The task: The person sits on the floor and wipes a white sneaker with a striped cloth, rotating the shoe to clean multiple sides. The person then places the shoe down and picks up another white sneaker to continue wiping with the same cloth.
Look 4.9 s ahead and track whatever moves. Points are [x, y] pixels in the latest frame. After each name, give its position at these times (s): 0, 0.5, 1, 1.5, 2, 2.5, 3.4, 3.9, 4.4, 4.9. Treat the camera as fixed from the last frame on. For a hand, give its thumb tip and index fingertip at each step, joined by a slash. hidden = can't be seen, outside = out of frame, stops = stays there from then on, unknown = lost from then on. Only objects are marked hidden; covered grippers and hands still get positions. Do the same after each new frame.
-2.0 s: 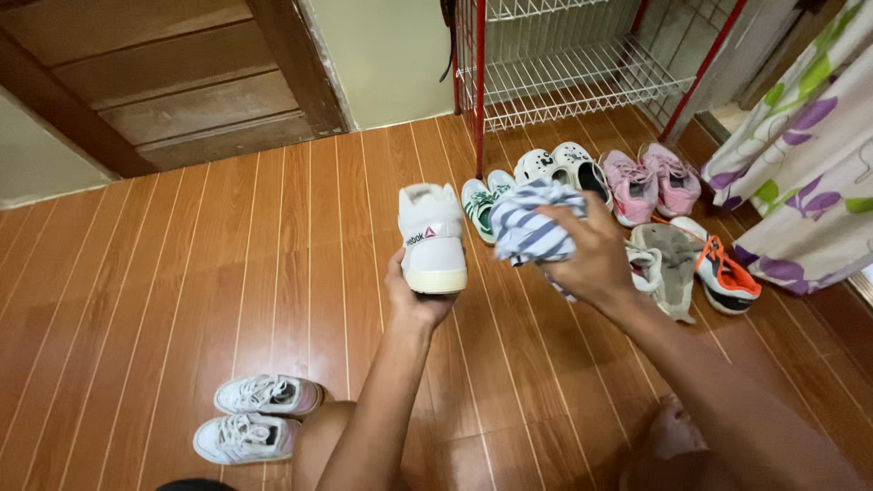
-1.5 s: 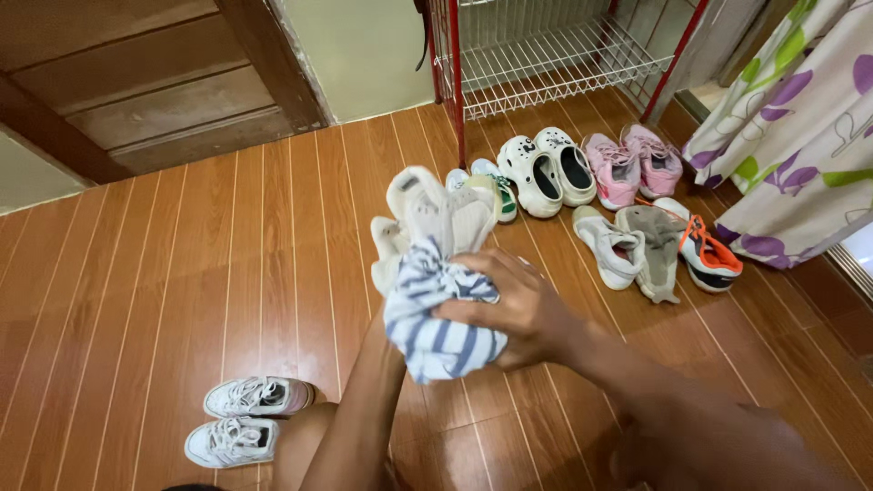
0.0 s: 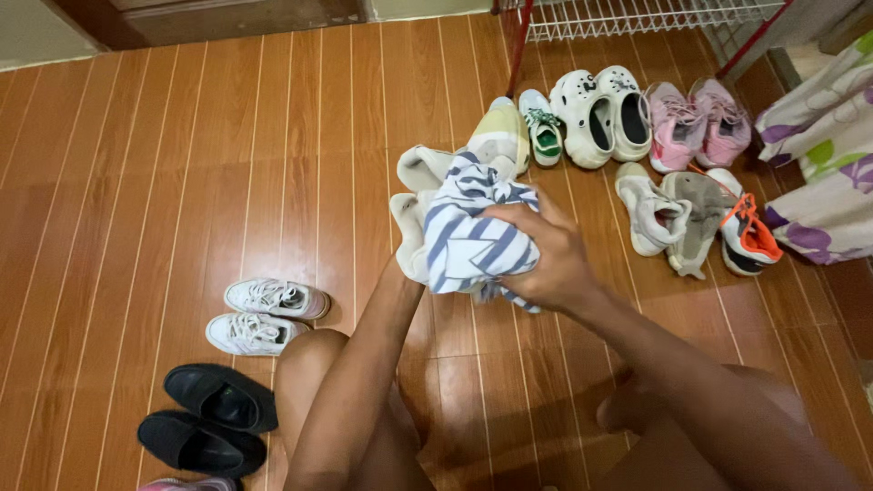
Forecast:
white Reebok high-top sneaker: [450, 184] [443, 196] [456, 210] [465, 212] [468, 211] [459, 213] [458, 224] [467, 223] [456, 207] [501, 243]
blue and white striped cloth: [477, 235] [487, 223] [522, 188] [549, 159] [565, 146] [539, 171] [540, 181] [567, 160] [521, 226] [547, 159]
left hand: [452, 183]/[478, 178] [458, 182]/[483, 177] [464, 179]/[488, 174] [467, 180]/[490, 173] [473, 182]/[494, 177] [473, 184]/[493, 179] [472, 184]/[490, 180] [473, 185]/[492, 179] [472, 188]/[489, 182] [485, 200]/[482, 186]
right hand: [496, 258]/[500, 206] [502, 256]/[510, 198] [514, 223]/[538, 170] [535, 184]/[559, 140] [554, 172]/[577, 123] [543, 189]/[559, 142] [539, 199]/[556, 161] [565, 179]/[577, 137] [529, 236]/[527, 191] [531, 202]/[558, 148]

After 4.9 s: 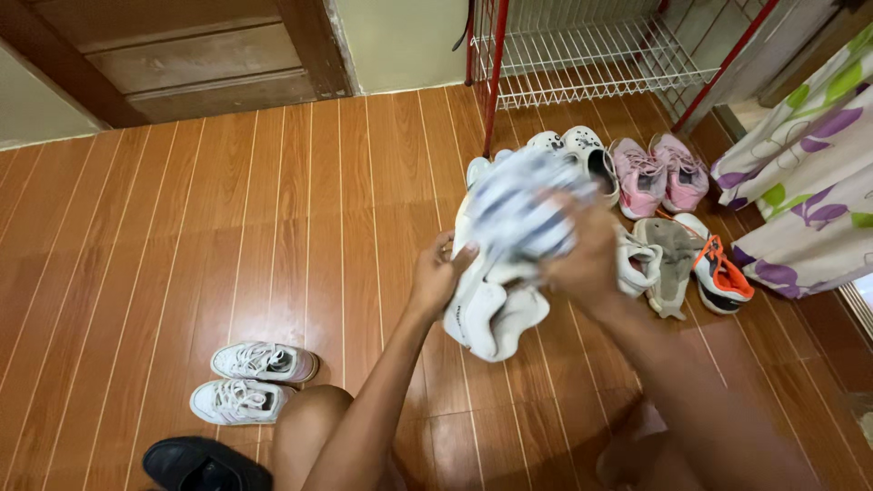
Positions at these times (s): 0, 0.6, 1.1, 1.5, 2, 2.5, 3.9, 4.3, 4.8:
white Reebok high-top sneaker: [491, 286] [490, 297] [491, 295] [494, 280] [504, 273] [499, 270] [487, 240] [467, 232] [459, 224]
blue and white striped cloth: [528, 209] [477, 259] [485, 254] [554, 206] [586, 198] [587, 217] [594, 216] [598, 198] [592, 197]
left hand: [474, 246]/[471, 233] [478, 258]/[466, 237] [483, 255]/[472, 236] [478, 252]/[471, 234] [486, 255]/[478, 236] [476, 254]/[469, 231] [465, 241]/[470, 219] [463, 241]/[458, 222] [457, 233]/[447, 207]
right hand: [515, 247]/[537, 199] [484, 276]/[490, 230] [500, 271]/[505, 228] [527, 248]/[549, 198] [564, 227]/[591, 183] [581, 239]/[599, 194] [595, 216]/[601, 187] [596, 211]/[619, 178] [585, 217]/[609, 178]

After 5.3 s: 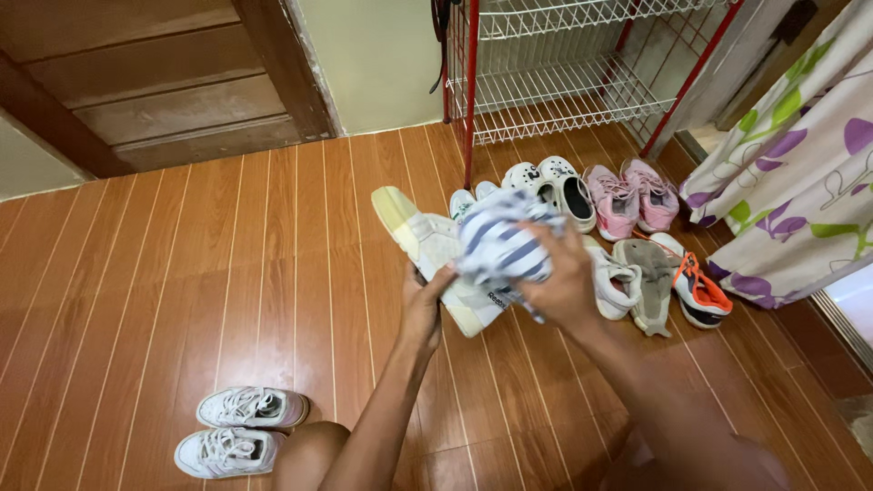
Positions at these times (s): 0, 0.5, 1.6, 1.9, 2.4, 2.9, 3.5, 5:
white Reebok high-top sneaker: [443, 259] [391, 242] [420, 238] [424, 234] [446, 252] [449, 277] [453, 285] [456, 274]
blue and white striped cloth: [507, 243] [511, 242] [483, 280] [482, 285] [514, 261] [504, 267] [514, 254] [511, 247]
left hand: [449, 268]/[431, 243] [391, 247]/[382, 229] [395, 253]/[426, 238] [393, 254]/[426, 236] [433, 269]/[454, 249] [455, 269]/[484, 253] [449, 265]/[482, 257] [442, 262]/[475, 253]
right hand: [501, 278]/[516, 228] [503, 286]/[511, 238] [480, 316]/[485, 272] [493, 309]/[488, 271] [506, 291]/[515, 245] [512, 290]/[520, 246] [516, 279]/[528, 228] [520, 273]/[530, 220]

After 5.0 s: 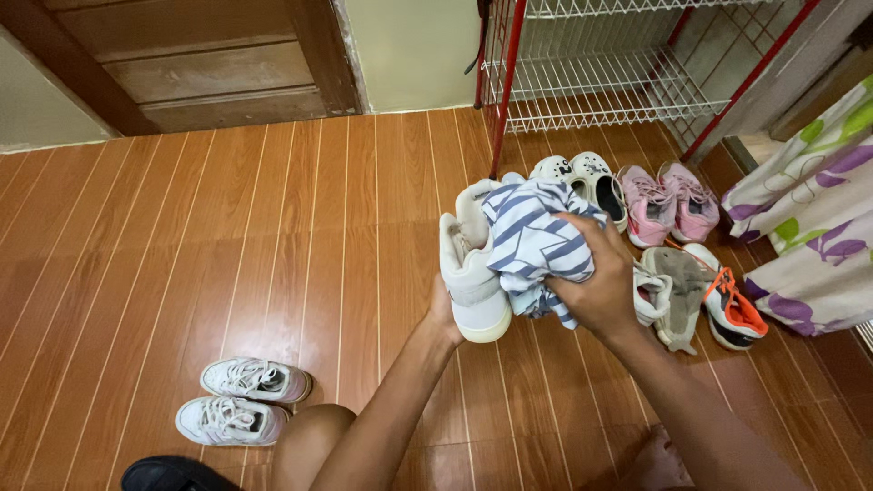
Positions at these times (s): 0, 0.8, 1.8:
blue and white striped cloth: [539, 243] [549, 251] [557, 247]

